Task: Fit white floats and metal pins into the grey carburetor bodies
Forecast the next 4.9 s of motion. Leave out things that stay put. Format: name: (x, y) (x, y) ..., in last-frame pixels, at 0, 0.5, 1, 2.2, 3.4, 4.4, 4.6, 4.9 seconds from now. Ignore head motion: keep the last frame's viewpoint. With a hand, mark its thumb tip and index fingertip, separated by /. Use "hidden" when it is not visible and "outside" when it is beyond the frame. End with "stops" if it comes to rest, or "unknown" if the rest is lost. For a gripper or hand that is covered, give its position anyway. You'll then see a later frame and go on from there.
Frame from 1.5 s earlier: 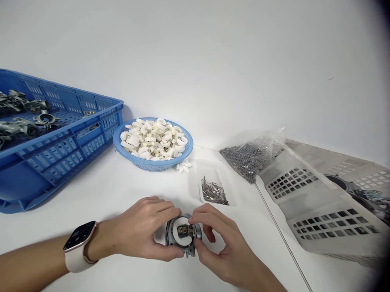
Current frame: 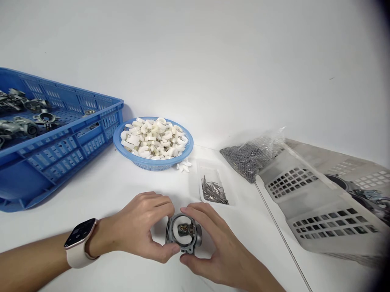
grey carburetor body with white float fitted: (183, 233) (183, 232) (184, 233) (185, 235) (186, 238) (186, 239) (189, 240) (185, 245)
left hand: (172, 241)/(168, 223) (172, 240)/(169, 224) (176, 238)/(170, 223) (177, 232)/(169, 226) (178, 233)/(168, 225) (177, 231)/(168, 225) (177, 230)/(167, 225) (176, 227)/(166, 222)
right hand: (187, 255)/(181, 212) (187, 252)/(180, 213) (188, 251)/(180, 213) (192, 251)/(179, 216) (187, 257)/(180, 217) (203, 260)/(180, 220) (223, 247)/(201, 215) (217, 247)/(195, 211)

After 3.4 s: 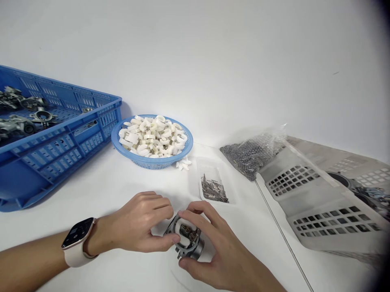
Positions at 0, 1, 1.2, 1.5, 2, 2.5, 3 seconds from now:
grey carburetor body with white float fitted: (185, 237) (186, 238) (188, 239) (185, 245) (176, 262) (163, 268) (176, 249)
left hand: (177, 232)/(167, 224) (177, 230)/(167, 224) (176, 229)/(166, 224) (175, 226)/(165, 221) (175, 226)/(165, 223) (167, 220)/(161, 221) (170, 223)/(162, 221)
right hand: (187, 257)/(179, 216) (203, 259)/(179, 219) (223, 246)/(201, 214) (217, 246)/(195, 210) (209, 261)/(189, 217) outside/(159, 253) (181, 268)/(171, 229)

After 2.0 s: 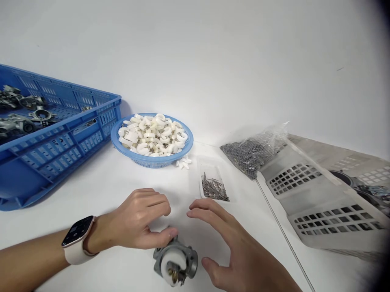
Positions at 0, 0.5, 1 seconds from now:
grey carburetor body with white float fitted: (175, 260) (163, 267) (176, 247)
left hand: (174, 225)/(165, 222) (167, 219)/(160, 220) (170, 221)/(162, 220)
right hand: (209, 260)/(189, 216) outside/(159, 252) (181, 267)/(171, 228)

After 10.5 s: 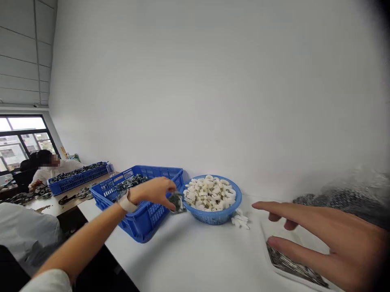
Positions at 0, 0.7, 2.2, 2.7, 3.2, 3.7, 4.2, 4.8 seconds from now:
grey carburetor body: (176, 203) (234, 283) (233, 283) (233, 281) (232, 285) (235, 288) (234, 285) (231, 280)
left hand: (176, 210)/(174, 197) outside/(229, 263) outside/(245, 266) outside/(244, 264) outside/(243, 271) outside/(243, 268) outside/(242, 269) outside/(241, 262)
right hand: (272, 233)/(256, 207) (281, 243)/(257, 208) unknown

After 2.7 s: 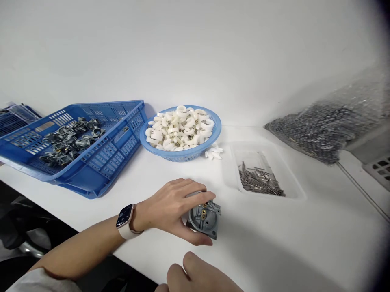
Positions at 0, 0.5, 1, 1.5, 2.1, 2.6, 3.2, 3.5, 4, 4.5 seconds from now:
white plastic float: hidden hidden hidden (184, 145) (175, 157) (195, 195) (195, 214) (193, 216) (195, 209) (197, 209)
left hand: (212, 244)/(217, 198) (212, 239)/(215, 206) (213, 247)/(215, 202) (215, 247)/(213, 202) (214, 250)/(214, 198) (191, 236)/(202, 198) (196, 240)/(206, 209) (193, 238)/(205, 210) (198, 228)/(202, 203) (199, 230)/(203, 203)

